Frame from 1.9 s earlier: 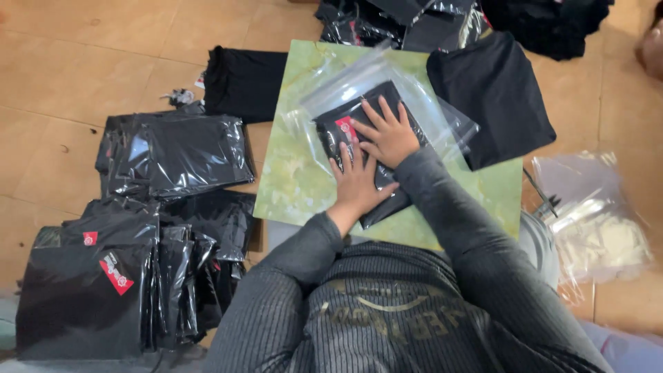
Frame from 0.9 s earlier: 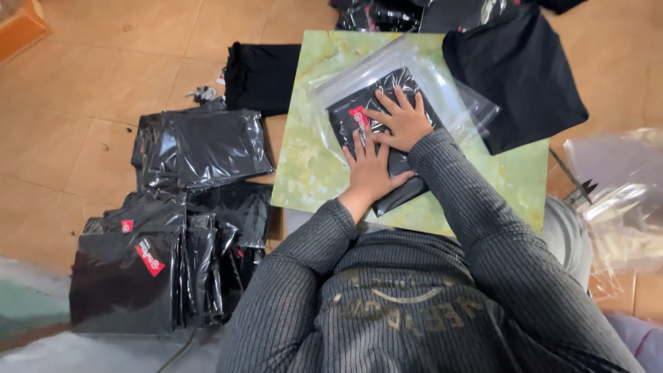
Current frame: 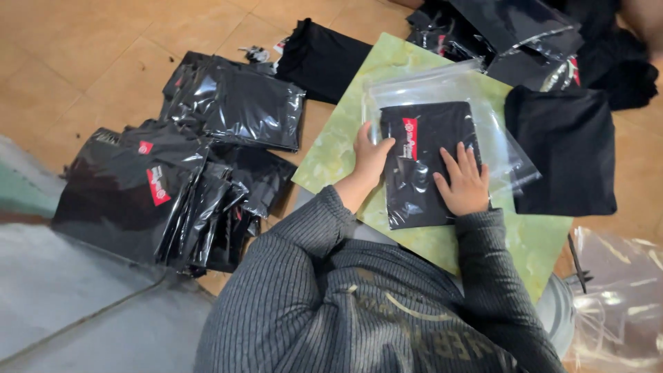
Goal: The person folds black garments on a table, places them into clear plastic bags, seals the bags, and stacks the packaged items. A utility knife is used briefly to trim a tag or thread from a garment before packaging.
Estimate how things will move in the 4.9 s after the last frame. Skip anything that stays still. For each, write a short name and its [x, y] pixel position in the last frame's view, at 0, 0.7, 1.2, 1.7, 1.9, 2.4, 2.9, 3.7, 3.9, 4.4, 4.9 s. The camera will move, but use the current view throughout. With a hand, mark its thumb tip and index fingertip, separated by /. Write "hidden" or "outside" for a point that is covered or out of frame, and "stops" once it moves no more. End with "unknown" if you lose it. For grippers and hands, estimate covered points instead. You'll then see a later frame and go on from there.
bagged black garment with red label: [430, 164] [419, 121] [245, 107] [292, 122] stops
folded black garment: [562, 151] [562, 151] [562, 151] [562, 151] [562, 151] [562, 151] [562, 151] [556, 166] [564, 165] [598, 144] [471, 193]
green marbled board: [435, 171] [435, 171] [435, 171] [445, 167] [442, 169] [442, 195] [442, 183] stops
clear plastic bag: hidden hidden [453, 134] [453, 134] [453, 134] [453, 134] [453, 134] [447, 141] [437, 135] stops
stack of clear plastic bags: [456, 135] [456, 135] [456, 135] [456, 135] [456, 135] [456, 135] [456, 135] [453, 151] [443, 141] stops
left hand: [395, 140]/[368, 122] [370, 140]/[354, 100] [256, 123]/[225, 131] [333, 127]/[325, 123] [318, 137]/[315, 145] [306, 167]/[309, 177] [364, 148]/[365, 134] [418, 188]/[436, 162] [419, 186]/[435, 161] [419, 187]/[433, 163] [400, 220]/[396, 213]
right hand: [435, 174]/[442, 151] [488, 165]/[486, 153] [441, 176]/[448, 154] [488, 186]/[495, 173] [570, 237]/[590, 232] [563, 283]/[552, 287] [547, 243]/[543, 242] [591, 223]/[597, 231] [593, 205]/[604, 205] [603, 202]/[617, 196] [491, 243]/[493, 235]

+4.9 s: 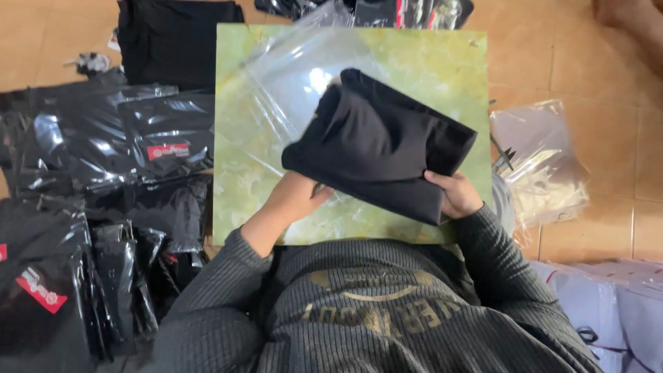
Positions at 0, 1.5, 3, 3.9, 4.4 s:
folded black garment: [381, 145] [408, 152] [372, 150] [374, 153] [329, 140]
left hand: [331, 192]/[325, 185] [365, 99]/[357, 98] [318, 172]/[304, 170] [294, 160]/[299, 156] [290, 156]/[298, 153]
right hand: [422, 172]/[422, 163] [436, 146]/[438, 148] [382, 185]/[382, 182] [384, 182]/[382, 180] [388, 179]/[383, 175]

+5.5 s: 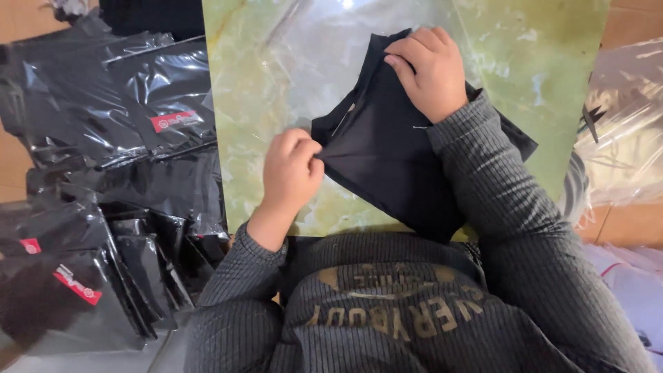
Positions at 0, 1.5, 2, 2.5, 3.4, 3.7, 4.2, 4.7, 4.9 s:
folded black garment: [414, 140] [415, 149] [416, 152] [428, 144] [414, 176] [407, 172] [395, 163] [408, 176] [388, 172]
left hand: [306, 152]/[315, 152] [313, 135]/[305, 129] [315, 127]/[326, 104] [315, 124]/[301, 81] [351, 128]/[345, 87] [338, 123]/[352, 88] [310, 101]/[338, 73] [387, 167]/[400, 145] [397, 170]/[404, 126]
right hand: [390, 52]/[389, 55] [418, 72]/[407, 86] [408, 79]/[382, 81] [402, 104]/[403, 81] [433, 121]/[425, 127] [425, 123]/[420, 131] [400, 111]/[393, 113] [368, 130]/[360, 96] [355, 126]/[358, 102]

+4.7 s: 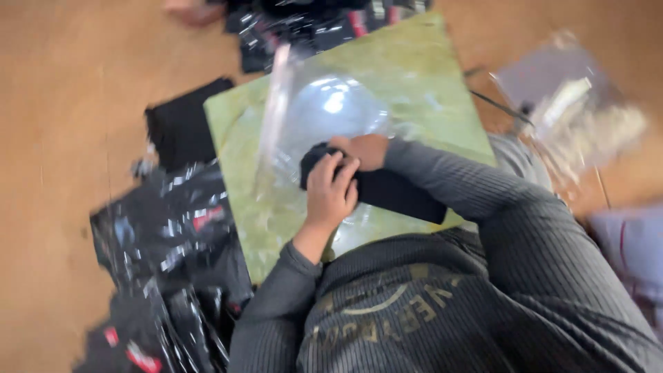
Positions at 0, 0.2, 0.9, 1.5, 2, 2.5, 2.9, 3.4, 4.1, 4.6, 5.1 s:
folded black garment: [375, 186] [365, 194] [374, 188] [374, 188] [374, 188] [364, 191] [358, 190] [355, 190] [352, 191] stops
blue thread snips: [521, 116] [521, 116] [516, 128] [535, 141] [514, 111] [357, 124] [346, 135] [342, 139] [325, 146] [322, 148] [316, 153]
left hand: [355, 181]/[357, 161] [370, 188]/[359, 151] [385, 188]/[380, 151] [381, 189]/[372, 150] [390, 189]/[378, 152] [367, 185]/[373, 181] [315, 164]/[307, 152] [318, 163]/[314, 158] [310, 158]/[308, 153] [303, 157]/[306, 159] [292, 150]/[300, 158]
right hand: [338, 163]/[328, 144] [335, 169]/[332, 153] [507, 141]/[512, 140] [541, 153]/[549, 157] [500, 128]/[494, 117] [340, 129]/[347, 148] [334, 144]/[326, 139] [331, 150]/[325, 148] [330, 148]/[318, 147] [328, 151]/[315, 149] [319, 156]/[315, 147]

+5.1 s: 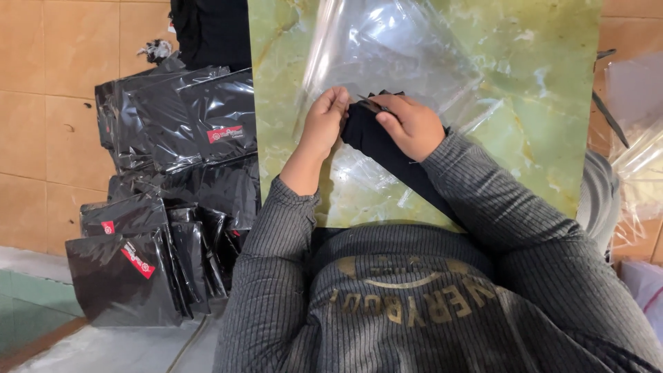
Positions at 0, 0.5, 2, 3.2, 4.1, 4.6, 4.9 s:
folded black garment: [399, 157] [398, 159] [426, 161] [415, 160] [463, 146] [421, 169] [463, 147]
blue thread snips: [375, 106] [373, 114] hidden [543, 56] stops
left hand: [344, 92]/[350, 105] [348, 97]/[352, 105] [417, 174]/[430, 144] [379, 159]/[376, 155] [385, 191]/[358, 131] [368, 127]/[378, 108] [395, 126]/[393, 83]
right hand: [378, 110]/[374, 97] [375, 120]/[377, 103] [614, 156]/[614, 154] [401, 142]/[426, 110] [467, 126]/[467, 89] [427, 147]/[433, 102] [464, 123]/[470, 88]

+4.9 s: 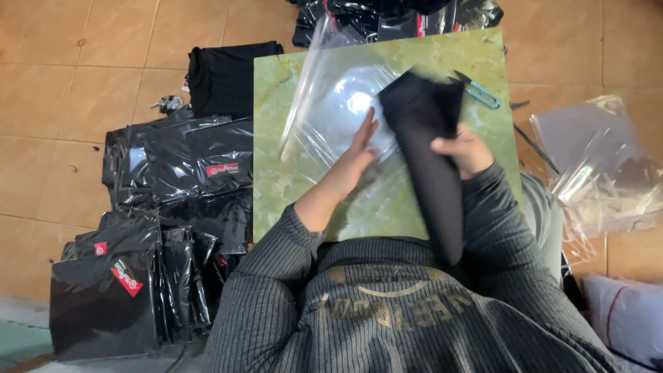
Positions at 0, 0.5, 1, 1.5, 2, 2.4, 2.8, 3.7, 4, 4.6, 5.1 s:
folded black garment: [431, 161] [478, 129] [463, 137] [424, 195] [412, 189] [413, 189] [413, 175] [389, 149] [372, 156] [372, 153] [374, 148]
left hand: [376, 145]/[374, 115] [372, 150]/[369, 136] [379, 137]/[377, 141] [371, 128]/[370, 128] [399, 143]/[396, 141] [386, 141]/[386, 141] [404, 164]/[400, 162] [355, 138]/[354, 124] [336, 132]/[343, 128] [341, 147]/[325, 135] [336, 145]/[326, 136]
right hand: [430, 145]/[432, 120] [475, 119]/[463, 110] [462, 121]/[458, 110] [403, 166]/[401, 146] [393, 157]/[394, 143] [398, 154]/[400, 137] [399, 148]/[402, 143] [387, 127]/[386, 103] [361, 148]/[367, 104] [366, 168]/[365, 144] [357, 161]/[352, 135]

